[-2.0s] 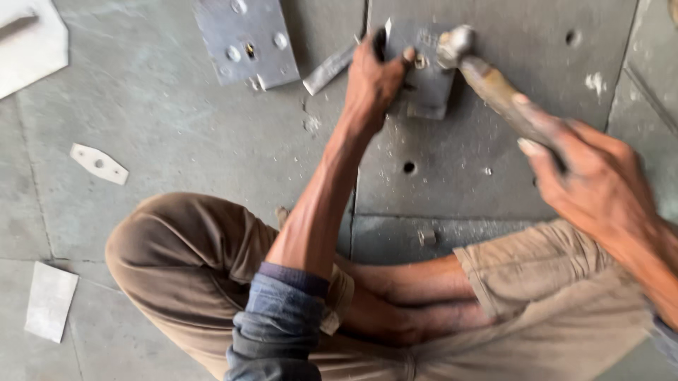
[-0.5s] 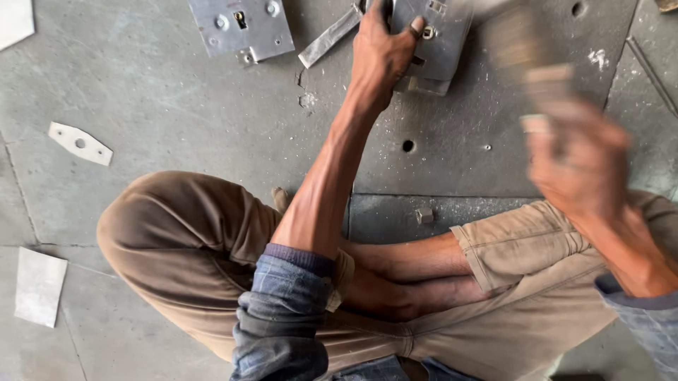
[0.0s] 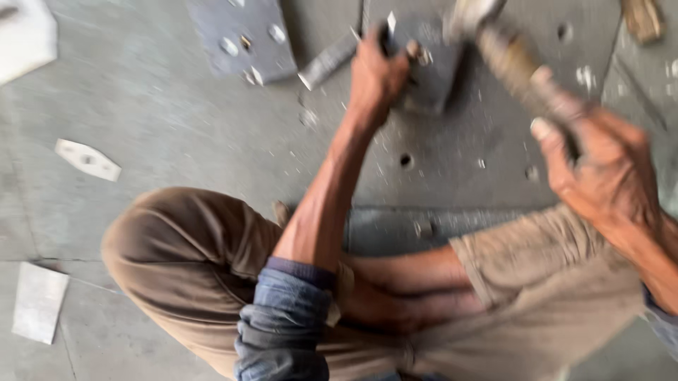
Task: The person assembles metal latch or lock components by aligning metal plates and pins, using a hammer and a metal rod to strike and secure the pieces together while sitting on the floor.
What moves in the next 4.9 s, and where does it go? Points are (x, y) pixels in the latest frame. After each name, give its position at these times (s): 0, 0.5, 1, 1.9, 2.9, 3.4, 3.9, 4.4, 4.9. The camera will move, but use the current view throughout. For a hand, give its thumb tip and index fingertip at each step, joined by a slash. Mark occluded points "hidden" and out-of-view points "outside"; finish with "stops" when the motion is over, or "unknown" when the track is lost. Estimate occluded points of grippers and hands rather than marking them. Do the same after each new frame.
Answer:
ball-peen hammer with wooden handle: (521, 74) (514, 112) (538, 177) stops
slotted latch plate with brass hub: (426, 61) (430, 76) (499, 195) (535, 274) (545, 269) (530, 198) (415, 167) (437, 194) (485, 155)
rectangular base plate with blue lock: (244, 34) (244, 34) (244, 34) (244, 34) (244, 34) (244, 34) (244, 34) (241, 28) (276, 1)
left hand: (416, 49)/(391, 32) (422, 49)/(396, 34) (438, 233)/(464, 216) (444, 250)/(440, 221) (499, 286)/(506, 248) (459, 245)/(461, 194) (411, 195)/(394, 134) (264, 6)/outside (247, 28)/(252, 8)
right hand: (525, 136)/(529, 94) (527, 149)/(531, 104) (543, 216)/(527, 196) (591, 310)/(590, 292) (587, 276)/(600, 266) (514, 258)/(530, 230) (537, 219)/(556, 169) (461, 228)/(474, 192) (501, 212)/(513, 151)

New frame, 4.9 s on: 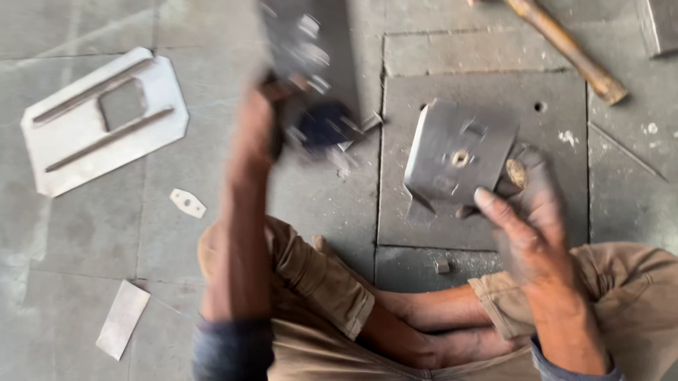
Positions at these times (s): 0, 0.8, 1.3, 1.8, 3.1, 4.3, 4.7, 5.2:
slotted latch plate with brass hub: (460, 158) (423, 172) (410, 180) (324, 269) (273, 339) (278, 338) (273, 378) (420, 159)
rectangular base plate with blue lock: (312, 69) (413, 187) (403, 190) (306, 285) (253, 349) (279, 339) (237, 333) (272, 339)
short flat steel chisel: (366, 126) (366, 126) (366, 126) (366, 126) (366, 126) (366, 126) (366, 126) (361, 108)
left hand: (292, 86)/(296, 74) (391, 178)/(396, 162) (381, 162)/(397, 174) (269, 250)/(300, 238) (249, 369)/(240, 326) (238, 361)/(238, 338) outside/(218, 366) (360, 120)/(341, 102)
right hand: (476, 199)/(482, 154) (459, 170)/(455, 166) (441, 205)/(439, 161) (376, 265)/(381, 202) (307, 345)/(238, 340) (318, 356)/(264, 339) outside/(269, 308) (432, 162)/(448, 143)

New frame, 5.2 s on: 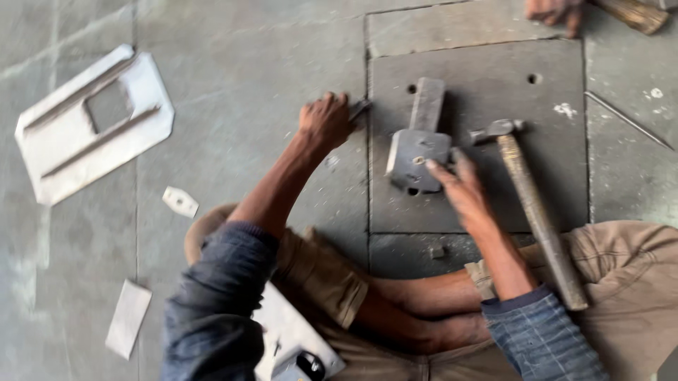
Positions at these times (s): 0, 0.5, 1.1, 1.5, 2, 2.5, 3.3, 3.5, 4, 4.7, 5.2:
ball-peen hammer with wooden handle: (533, 203) (533, 203) (533, 203) (625, 283) (611, 215) (598, 152) (595, 191) (581, 198) (550, 217) (508, 241) (534, 228)
short flat steel chisel: (358, 109) (414, 101) (425, 113) (425, 115) (423, 126) (421, 125) (427, 125) (429, 132) (446, 126) (417, 115) (424, 112)
left hand: (360, 123)/(343, 106) (420, 120)/(419, 111) (430, 125)/(420, 114) (431, 127)/(422, 119) (428, 135)/(427, 123) (427, 140)/(426, 120) (427, 143)/(429, 125) (431, 143)/(434, 117) (438, 141)/(442, 119) (423, 128)/(423, 105) (427, 131)/(424, 90)
right hand: (429, 162)/(447, 145) (420, 161)/(420, 155) (494, 200)/(518, 179) (562, 229)/(589, 207) (526, 212)/(544, 190) (580, 223)/(589, 215) (591, 248)/(602, 244) (598, 247)/(603, 247) (549, 255)/(564, 244) (518, 209)/(536, 182) (519, 221)/(547, 181)

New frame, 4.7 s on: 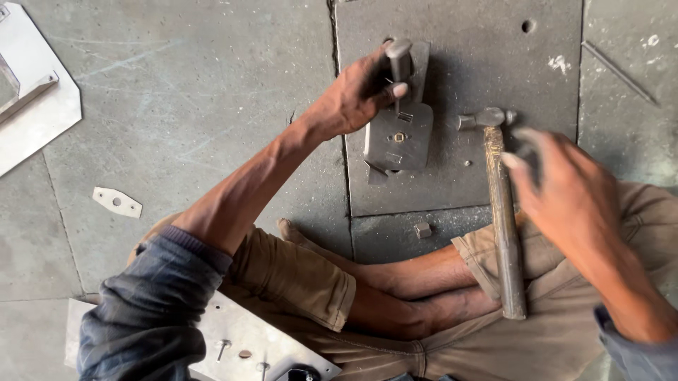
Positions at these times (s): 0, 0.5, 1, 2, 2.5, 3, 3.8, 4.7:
ball-peen hammer with wooden handle: (502, 206) (530, 192) (544, 123) (537, 192) (534, 220) (538, 212) (517, 168) (517, 168)
slotted latch plate with brass hub: (398, 138) (398, 138) (398, 138) (398, 138) (398, 138) (398, 138) (398, 138) (430, 176)
short flat steel chisel: (399, 72) (406, 67) (412, 75) (414, 86) (402, 84) (405, 76) (409, 69) (359, 71)
left hand: (407, 87)/(404, 57) (411, 90)/(404, 38) (418, 94)/(408, 40) (413, 113)/(404, 91) (408, 104)/(398, 55) (413, 104)/(402, 55) (414, 79)/(394, 39) (418, 156)/(409, 152)
right hand: (513, 173)/(532, 140) (514, 185)/(542, 137) (520, 142)/(540, 94) (519, 153)/(537, 126) (516, 207)/(517, 195) (518, 198)/(521, 194) (482, 162)/(497, 121) (452, 168)/(449, 155)

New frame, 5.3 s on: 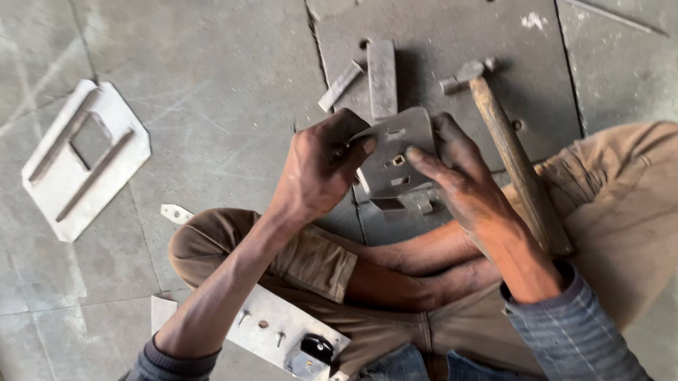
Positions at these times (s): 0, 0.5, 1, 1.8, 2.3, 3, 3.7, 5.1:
ball-peen hammer with wooden handle: (512, 153) (512, 153) (512, 153) (512, 153) (485, 104) (460, 84) (459, 103) (438, 136)
slotted latch plate with brass hub: (398, 160) (395, 173) (395, 180) (372, 126) (390, 127) (395, 123) (402, 133) (366, 162)
left hand: (363, 145)/(366, 145) (372, 148)/(387, 133) (363, 166)/(381, 146) (366, 128)/(365, 112) (373, 128)/(372, 109) (381, 122)/(380, 112) (381, 123)/(384, 116) (312, 176)/(310, 152)
right hand: (416, 158)/(413, 145) (423, 163)/(414, 156) (427, 174)/(421, 167) (487, 144)/(523, 93) (495, 137)/(489, 79) (482, 117)/(453, 88) (478, 120)/(448, 90) (397, 192)/(381, 154)

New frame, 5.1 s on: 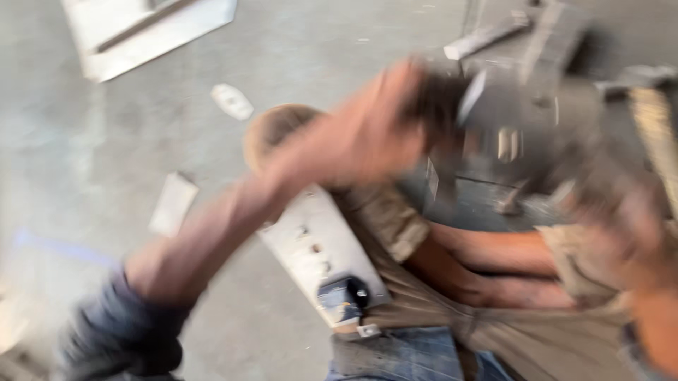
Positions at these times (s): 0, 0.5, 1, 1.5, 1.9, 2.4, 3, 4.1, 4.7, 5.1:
slotted latch plate with brass hub: (511, 138) (307, 267) (311, 286) (377, 281) (404, 268) (408, 277) (401, 277) (401, 284) (406, 267) (411, 271)
rectangular base plate with blue lock: (320, 254) (307, 263) (308, 280) (375, 279) (403, 269) (408, 274) (402, 273) (402, 279) (406, 273) (412, 272)
left hand: (430, 129)/(431, 99) (273, 278)/(268, 288) (278, 295)/(286, 274) (337, 282)/(356, 253) (368, 271)/(377, 233) (372, 285)/(385, 243) (363, 271)/(381, 244) (364, 288)/(379, 252) (373, 270)/(382, 231) (378, 286)/(387, 234)
right hand: (548, 188)/(540, 135) (334, 269)/(349, 214) (347, 279)/(354, 244) (424, 283)/(426, 247) (446, 273)/(444, 238) (463, 279)/(460, 253) (456, 292)/(460, 228) (451, 290)/(454, 265) (450, 268)/(452, 246) (457, 265)/(458, 247)

